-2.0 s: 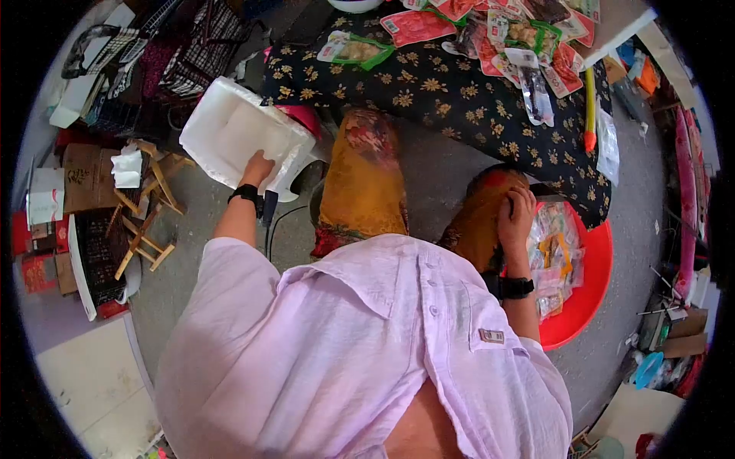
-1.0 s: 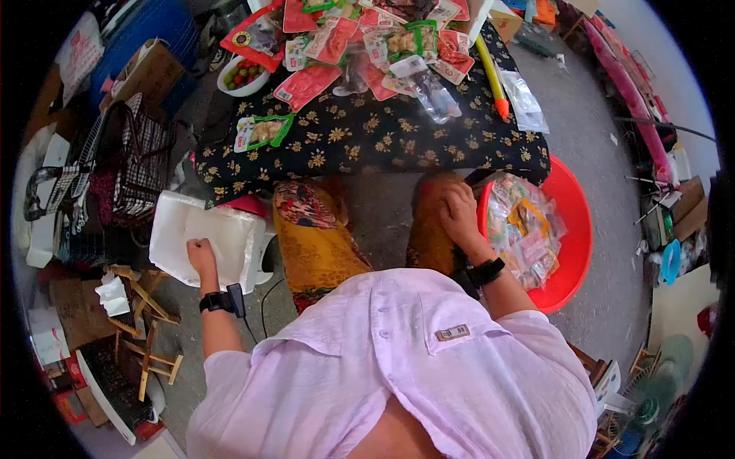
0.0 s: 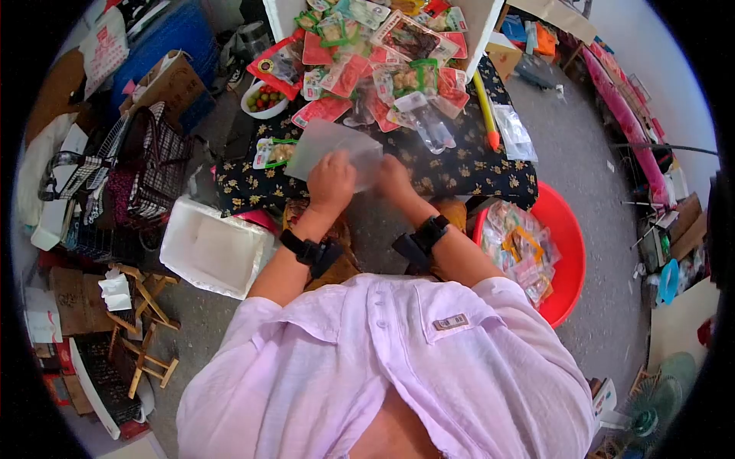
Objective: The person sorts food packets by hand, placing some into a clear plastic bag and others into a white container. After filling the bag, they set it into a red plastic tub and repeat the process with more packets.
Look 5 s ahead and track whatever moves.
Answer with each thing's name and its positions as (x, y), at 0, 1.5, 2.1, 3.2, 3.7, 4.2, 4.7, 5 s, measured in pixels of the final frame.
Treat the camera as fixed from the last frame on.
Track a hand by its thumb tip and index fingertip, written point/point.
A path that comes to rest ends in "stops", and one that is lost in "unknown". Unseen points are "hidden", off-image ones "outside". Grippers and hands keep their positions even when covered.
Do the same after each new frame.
clear plastic bag: (334, 153) (347, 149) (366, 153) (381, 164) stops
clear packet of dark food with white label: (426, 122) (417, 170) (396, 163) (388, 158) stops
clear packet of dark food with white label: (361, 106) (361, 106) (361, 106) (361, 106) (371, 109) (384, 114) (400, 121) (422, 145)
left hand: (348, 164)/(345, 155) (378, 161)/(375, 156) (394, 171)/(392, 166) (377, 122)/(371, 120) (362, 107)/(361, 105) (380, 118)/(375, 106) (409, 128)/(409, 124) (431, 189)/(434, 175)
right hand: (369, 167)/(370, 162) (448, 182)/(445, 174) (418, 169)/(419, 167) (422, 162)/(425, 153) (420, 163)/(422, 154) (421, 163)/(420, 156) (433, 149)/(430, 146) (432, 167)/(431, 157)

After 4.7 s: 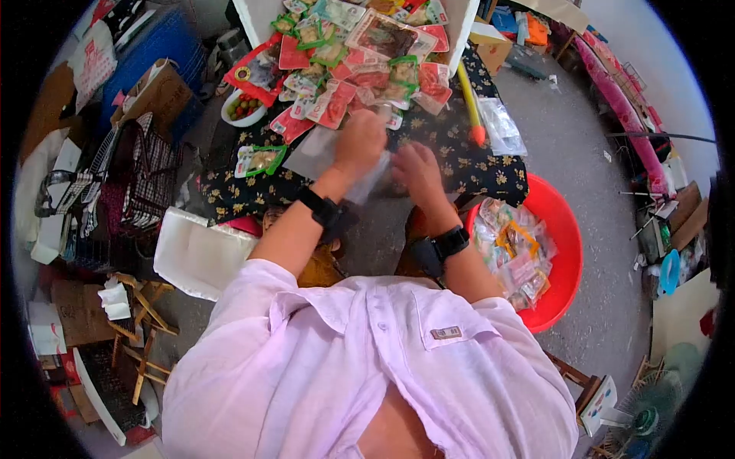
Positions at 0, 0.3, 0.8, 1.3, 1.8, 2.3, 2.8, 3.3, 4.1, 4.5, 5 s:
clear plastic bag: (327, 158) (327, 158) (340, 166) (339, 165) (340, 167) (337, 166) (334, 165) (339, 166) (397, 198) (541, 220) (518, 281)
clear packet of dark food with white label: (357, 164) (357, 164) (346, 170) (341, 168) hidden hidden hidden hidden hidden hidden hidden
clear packet of dark food with white label: (377, 122) (399, 146) (422, 183) (394, 194) (353, 172) (343, 168) (343, 166) hidden hidden hidden hidden
left hand: (382, 130)/(381, 125) (408, 192)/(410, 177) (371, 188)/(366, 187) (368, 178)/(364, 179) (370, 188)/(366, 186) (376, 188)/(374, 184) (364, 198)/(359, 190) (367, 207)/(368, 190) (390, 248)/(394, 234) (343, 236)/(346, 224) (314, 240)/(312, 227)
right hand: (407, 150)/(406, 146) (408, 168)/(408, 157) (454, 207)/(449, 202) (419, 214)/(418, 208) (381, 207)/(381, 193) (376, 178)/(376, 180) (374, 175)/(373, 178) (383, 174)/(379, 173) (403, 202)/(401, 182) (538, 239)/(538, 231) (521, 293)/(522, 290)

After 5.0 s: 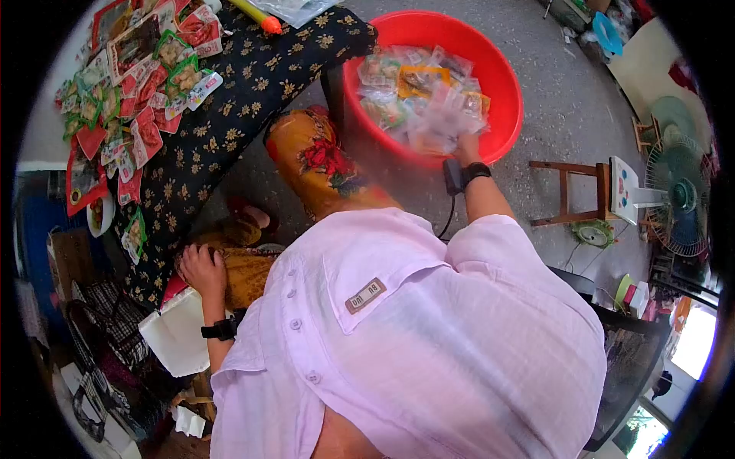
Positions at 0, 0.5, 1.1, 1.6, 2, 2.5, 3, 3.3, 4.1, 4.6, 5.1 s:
clear plastic bag: (442, 118) (420, 118) (387, 130) (366, 141) (366, 141) (366, 141) (366, 141) (366, 141) hidden hidden hidden
clear plastic bag: hidden hidden hidden hidden hidden (187, 334) (189, 283) (194, 269) (177, 285) (157, 312) (128, 257)
green-edged food packet: (134, 235) (134, 235) (134, 235) (134, 235) (134, 235) (134, 235) (134, 235) (134, 235) (134, 235) (130, 241) (163, 193)
left hand: (214, 254)/(203, 246) (215, 252)/(205, 245) (201, 269)/(188, 266) (200, 327)/(190, 330) (212, 325)/(210, 326) (198, 328)/(201, 328) (207, 291)/(209, 291) (224, 268)/(227, 268) (182, 301)/(180, 297) (162, 332)/(158, 329) (137, 262)/(133, 261)
right hand: (457, 127)/(457, 123) (449, 129)/(450, 126) (366, 108)/(367, 103) (299, 134)/(296, 128) (303, 132)/(299, 127) (302, 122)/(298, 118) (202, 236)/(203, 229) (211, 251)/(213, 251) (187, 258)/(187, 254) (140, 241)/(130, 233) (167, 177)/(153, 185)

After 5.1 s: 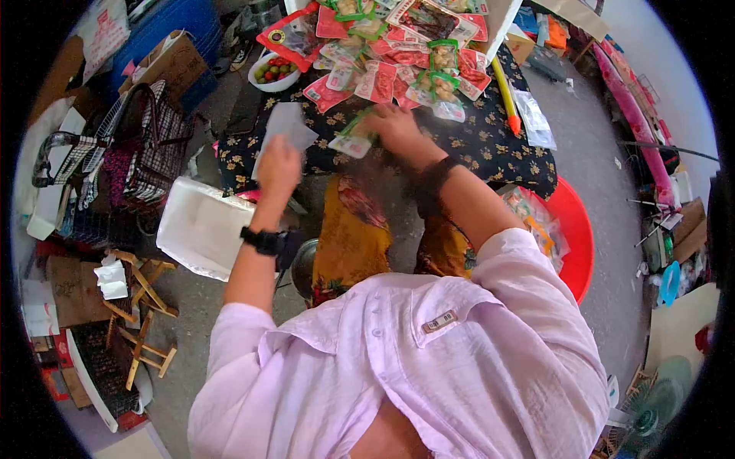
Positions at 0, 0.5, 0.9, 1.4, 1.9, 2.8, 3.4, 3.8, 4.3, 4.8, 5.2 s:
clear plastic bag: (286, 132) (334, 133) (311, 106) (315, 129) (335, 81) (359, 134) (369, 127) stops
green-edged food packet: (357, 133) (376, 123) (362, 126) (366, 126) (423, 121) (398, 138) (372, 126) stops
green-edged food packet: (446, 95) (446, 95) (446, 95) (446, 95) (446, 95) (446, 95) (446, 95) (445, 95) (440, 94) (453, 129) (434, 150)
left hand: (290, 145)/(284, 140) (366, 143)/(360, 142) (325, 118)/(318, 117) (347, 137)/(343, 138) (347, 104)/(342, 104) (399, 148)/(396, 133) (403, 147)/(406, 135) (398, 150)/(400, 142) (395, 155)/(394, 151) (395, 156)/(390, 154) (399, 150)/(396, 150)
right hand: (382, 130)/(366, 121) (379, 140)/(393, 126) (379, 146)/(379, 128) (376, 136)/(389, 128) (450, 120)/(449, 117) (414, 129)/(412, 130) (410, 134)/(407, 136) (432, 118)/(441, 105) (449, 113)/(450, 103) (472, 139)/(469, 130) (457, 159)/(454, 149)

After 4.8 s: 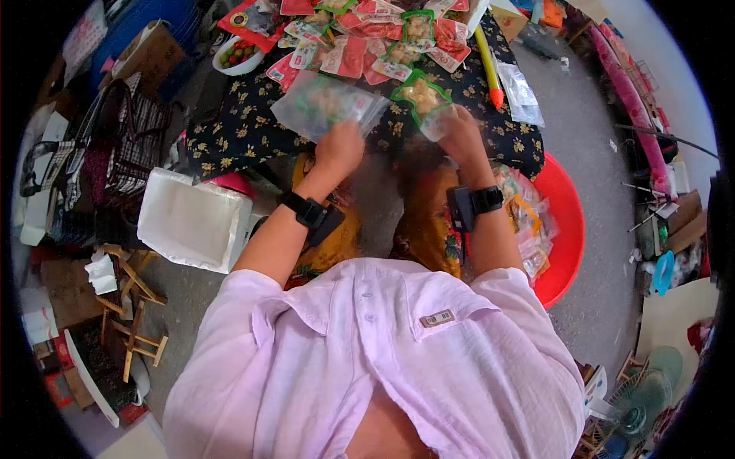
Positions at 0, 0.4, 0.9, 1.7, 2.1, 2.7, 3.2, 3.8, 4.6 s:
clear plastic bag: (328, 108) (327, 109) (329, 108) (327, 108) (324, 109) (330, 106) (328, 109) (327, 111) (426, 202)
green-edged food packet: (426, 103) (404, 126) (394, 126) (405, 120) (409, 118) (344, 111) (323, 119) (321, 116) hidden
left hand: (358, 134)/(352, 132) (361, 128)/(358, 128) (357, 125)/(354, 127) (365, 128)/(361, 129) (366, 119)/(361, 119) (376, 121)/(372, 118) (369, 136)/(365, 127) (351, 139)/(356, 126) (381, 186)/(390, 181)
right hand: (443, 113)/(440, 104) (425, 136)/(422, 124) (422, 132)/(415, 122) (429, 118)/(427, 115) (436, 122)/(431, 114) (369, 133)/(368, 122) (362, 129)/(358, 131) (383, 119)/(378, 108) (476, 201)/(476, 195)

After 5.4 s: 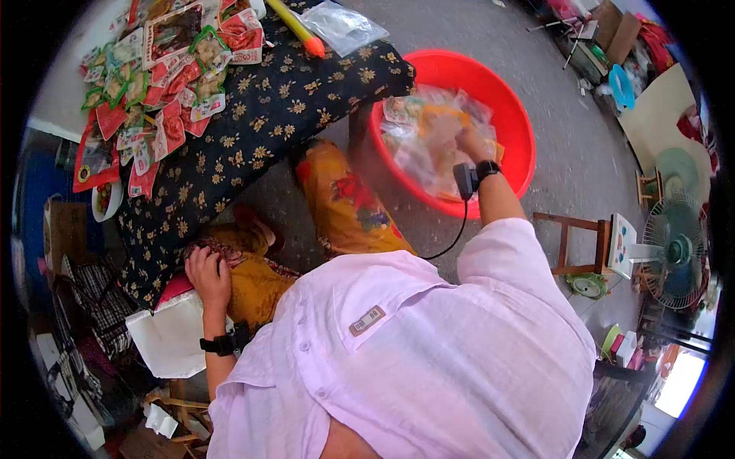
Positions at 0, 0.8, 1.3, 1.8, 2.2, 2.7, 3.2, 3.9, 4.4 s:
clear plastic bag: (434, 147) (418, 145) stops
clear plastic bag: hidden hidden hidden hidden hidden (186, 328) (137, 317) (154, 239) (157, 225)
left hand: (221, 262)/(216, 255) (205, 271)/(197, 266) (194, 333)/(185, 334) (198, 330)/(195, 330) (199, 327)/(198, 327) (190, 327)/(191, 329) (146, 319)/(146, 318) (169, 227)/(163, 222) (180, 209)/(173, 199)
right hand: (457, 136)/(459, 136) (369, 143)/(367, 136) (332, 173)/(331, 163) (334, 171)/(331, 163) (330, 172)/(325, 166) (328, 174)/(323, 166) (268, 188)/(265, 180) (175, 207)/(178, 210) (184, 148)/(186, 133)

